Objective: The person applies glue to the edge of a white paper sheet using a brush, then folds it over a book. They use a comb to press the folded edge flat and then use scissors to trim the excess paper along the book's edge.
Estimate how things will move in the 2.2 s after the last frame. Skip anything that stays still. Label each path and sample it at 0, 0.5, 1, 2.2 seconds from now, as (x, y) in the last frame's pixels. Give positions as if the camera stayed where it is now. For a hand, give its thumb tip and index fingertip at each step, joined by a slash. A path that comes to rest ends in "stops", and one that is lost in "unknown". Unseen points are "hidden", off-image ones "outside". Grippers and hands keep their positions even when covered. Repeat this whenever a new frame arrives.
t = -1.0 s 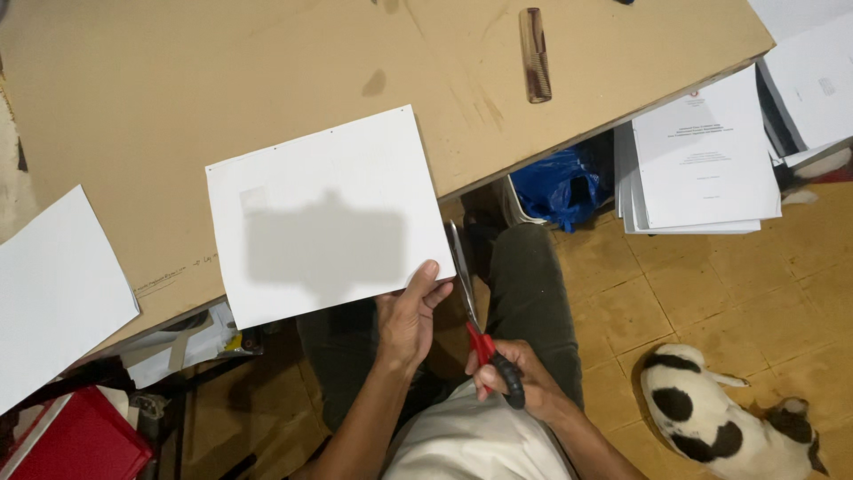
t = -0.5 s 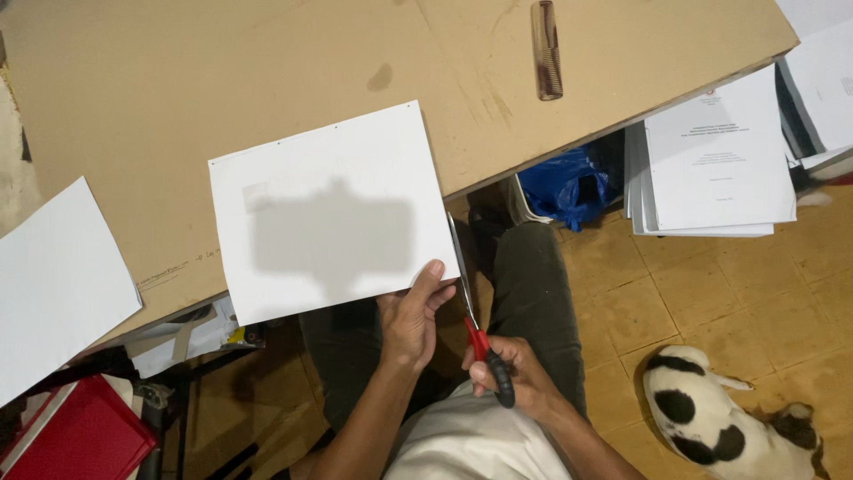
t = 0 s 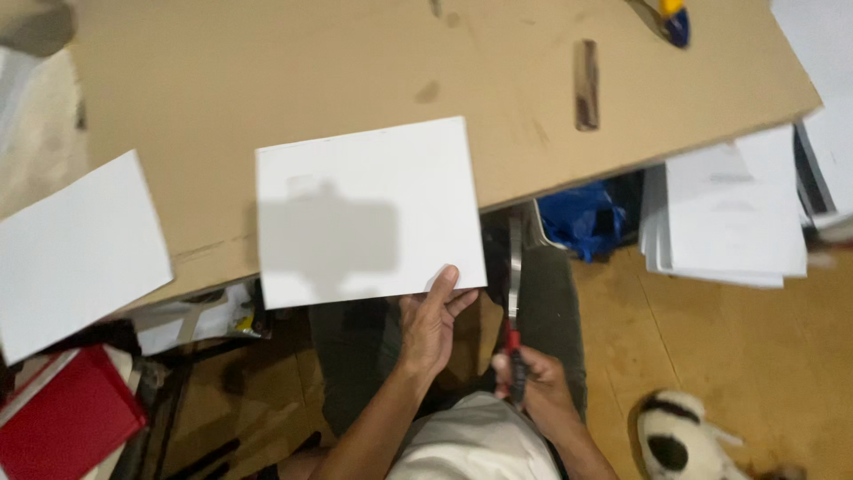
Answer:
white paper-covered book: (369, 213) (344, 240) (343, 149) (344, 145)
scissors with red and black handles: (513, 324) (573, 311) (535, 133) (462, 99)
left hand: (453, 273)/(444, 259) (297, 294)/(315, 257) (260, 104)/(294, 100) (209, 281)/(146, 238)
right hand: (496, 361)/(497, 369) (552, 338)/(553, 342) (549, 180)/(554, 176) (431, 149)/(446, 121)

